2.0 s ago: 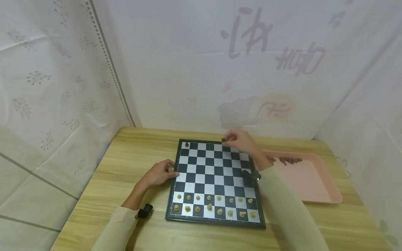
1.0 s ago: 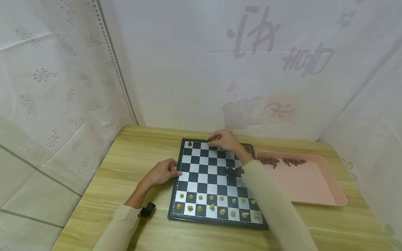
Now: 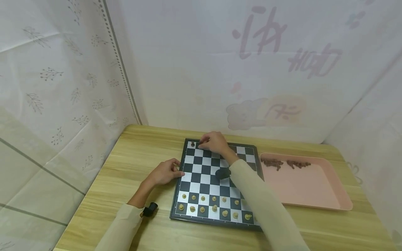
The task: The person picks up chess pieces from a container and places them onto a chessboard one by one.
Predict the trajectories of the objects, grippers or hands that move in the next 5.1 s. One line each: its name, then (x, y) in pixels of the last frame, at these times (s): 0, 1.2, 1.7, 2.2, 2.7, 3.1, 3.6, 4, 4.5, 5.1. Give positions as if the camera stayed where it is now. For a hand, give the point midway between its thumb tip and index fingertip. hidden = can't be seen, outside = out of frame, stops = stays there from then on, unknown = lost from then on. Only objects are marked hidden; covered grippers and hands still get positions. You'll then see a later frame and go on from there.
right hand: (206, 145) (229, 143) (257, 141) (278, 148) (293, 155) (298, 159) (303, 159) (308, 159) (299, 158) (277, 160)

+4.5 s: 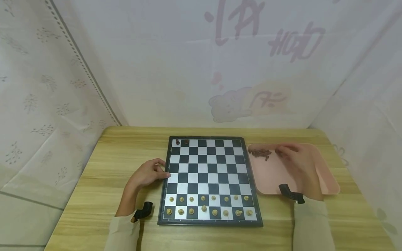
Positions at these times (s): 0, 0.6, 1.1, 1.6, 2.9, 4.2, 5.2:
dark brown chess bishop: hidden hidden (254, 156) (257, 160) (255, 164) stops
right hand: (288, 147) (267, 151) (264, 155) (266, 160) (261, 163) stops

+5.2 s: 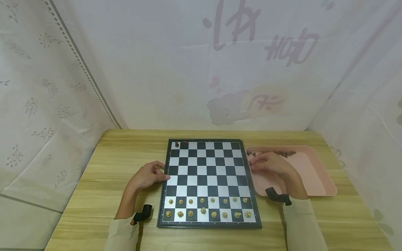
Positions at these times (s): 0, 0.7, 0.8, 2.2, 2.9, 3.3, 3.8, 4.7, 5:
dark brown chess bishop: (252, 165) (253, 160) (253, 159) (247, 150) (224, 141) (210, 141) (199, 141) (193, 144) (193, 144)
right hand: (258, 167) (261, 161) (260, 160) (254, 150) (231, 141) (217, 142) (206, 142) (201, 146) (202, 145)

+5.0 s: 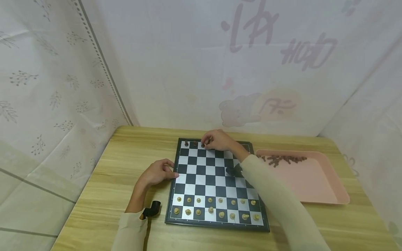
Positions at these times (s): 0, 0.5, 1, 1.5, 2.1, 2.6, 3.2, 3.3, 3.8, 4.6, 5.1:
right hand: (211, 146) (227, 136) (253, 142) (274, 146) (298, 147) (307, 148) (304, 152) (302, 152) (294, 156) (288, 163) (286, 163)

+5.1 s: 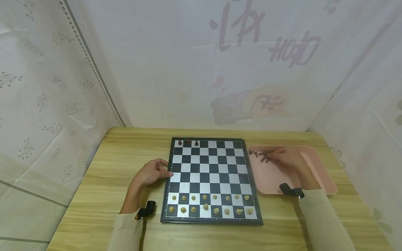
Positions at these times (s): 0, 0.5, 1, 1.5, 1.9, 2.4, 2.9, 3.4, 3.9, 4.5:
dark brown chess queen: hidden hidden (264, 155) (262, 155) (262, 155) (262, 155) (261, 154) (262, 153) (257, 147) (243, 141)
right hand: (278, 159) (274, 156) (272, 158) (271, 158) (270, 157) (271, 157) (270, 156) (271, 155) (264, 147) (249, 143)

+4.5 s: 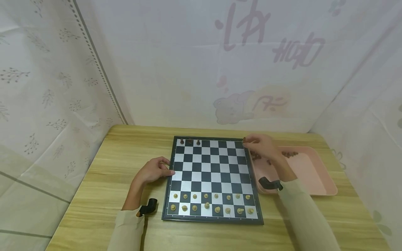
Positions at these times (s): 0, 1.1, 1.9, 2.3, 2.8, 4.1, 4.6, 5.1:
dark brown chess queen: (244, 141) (217, 135) (207, 140) stops
right hand: (251, 143) (223, 137) (213, 142) (213, 143) (217, 143) (267, 153) (267, 158) (268, 160)

